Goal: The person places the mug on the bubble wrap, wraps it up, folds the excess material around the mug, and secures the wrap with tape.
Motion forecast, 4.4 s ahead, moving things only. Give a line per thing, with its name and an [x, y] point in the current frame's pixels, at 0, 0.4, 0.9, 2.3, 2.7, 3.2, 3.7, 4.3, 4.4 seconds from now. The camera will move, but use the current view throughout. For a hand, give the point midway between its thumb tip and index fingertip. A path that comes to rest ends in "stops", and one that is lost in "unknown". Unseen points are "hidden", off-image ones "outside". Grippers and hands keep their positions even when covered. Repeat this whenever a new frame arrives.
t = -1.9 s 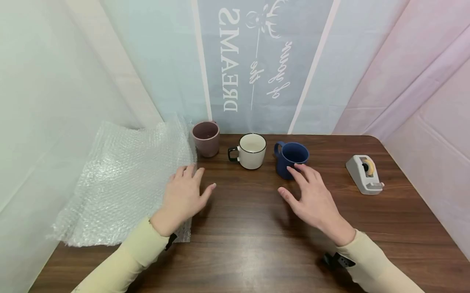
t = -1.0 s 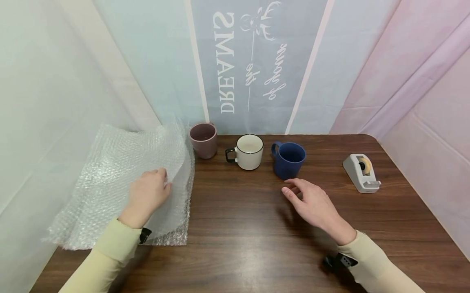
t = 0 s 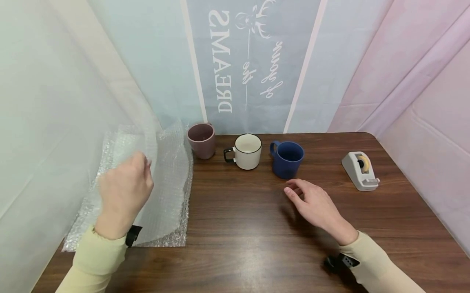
clear bubble wrap sheet: [153, 169] [160, 159] [182, 158] [239, 195] [250, 203] [264, 202] [260, 203] stops
left hand: [145, 167] [165, 169] [189, 197] [236, 263] [227, 261] [226, 253] [213, 237] [200, 208] [197, 200]
right hand: [290, 187] [290, 187] [291, 186] [308, 182] [320, 210] [337, 223] [335, 223] [334, 206] [328, 207]

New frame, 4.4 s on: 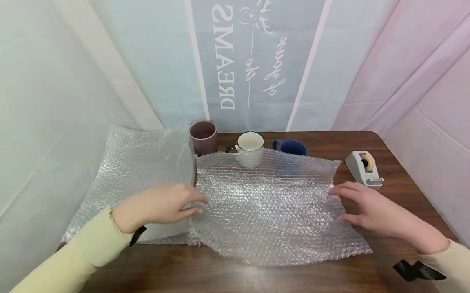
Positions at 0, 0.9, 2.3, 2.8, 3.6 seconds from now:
blue mug: [291, 157] [291, 157] [289, 155] [287, 155] [302, 135]
left hand: [208, 211] [213, 219] unknown
right hand: [339, 208] [322, 216] [292, 148] [288, 154] [303, 128]

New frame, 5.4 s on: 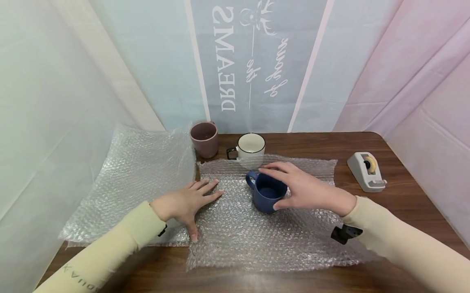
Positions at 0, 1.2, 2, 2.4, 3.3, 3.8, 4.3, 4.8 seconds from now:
clear bubble wrap sheet: [270, 216] [269, 216] [269, 215] [269, 215] [270, 216] [270, 216] [269, 215] [255, 208]
left hand: [213, 217] [210, 168] [228, 167] [248, 176] [257, 191] stops
right hand: [271, 190] [309, 226] [304, 223] [301, 221] [315, 220] [341, 222] [330, 203] [297, 187]

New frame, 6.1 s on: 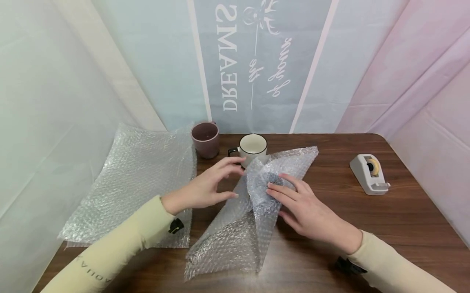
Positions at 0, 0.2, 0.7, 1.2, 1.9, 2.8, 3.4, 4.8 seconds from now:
clear bubble wrap sheet: [257, 208] [258, 208] [259, 207] [268, 197] [272, 191] [276, 192] stops
left hand: [244, 190] [224, 220] [213, 229] [240, 188] [258, 179] [280, 196] [281, 205] [276, 194]

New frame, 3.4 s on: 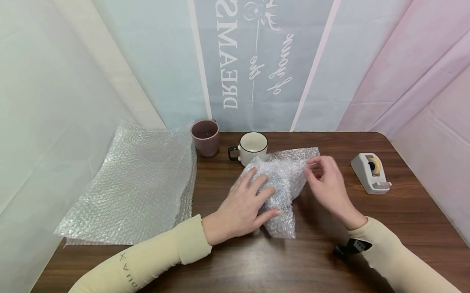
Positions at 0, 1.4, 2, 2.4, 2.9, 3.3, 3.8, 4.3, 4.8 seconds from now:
clear bubble wrap sheet: [278, 190] [277, 192] [274, 199] [274, 199] [272, 196] [270, 195] [269, 192] stops
left hand: [281, 203] [276, 193] [270, 193] [267, 193] [264, 188] [267, 187] [265, 194] [268, 195] [268, 192]
right hand: [311, 168] [304, 169] [281, 201] [271, 199] [278, 197] [281, 197] [281, 196] [283, 194] [312, 178]

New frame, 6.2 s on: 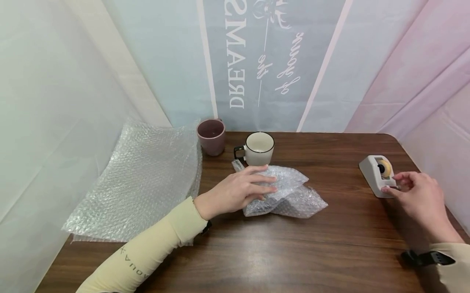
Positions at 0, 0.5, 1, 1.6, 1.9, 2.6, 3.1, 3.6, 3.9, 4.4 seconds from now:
strip of clear tape: hidden [402, 184] [396, 192] [394, 192] [388, 193] [291, 197] [285, 192] stops
right hand: [397, 186] [418, 188] [404, 200] [399, 201] [392, 201] [297, 197] [288, 193] [291, 193] [290, 196] [289, 198]

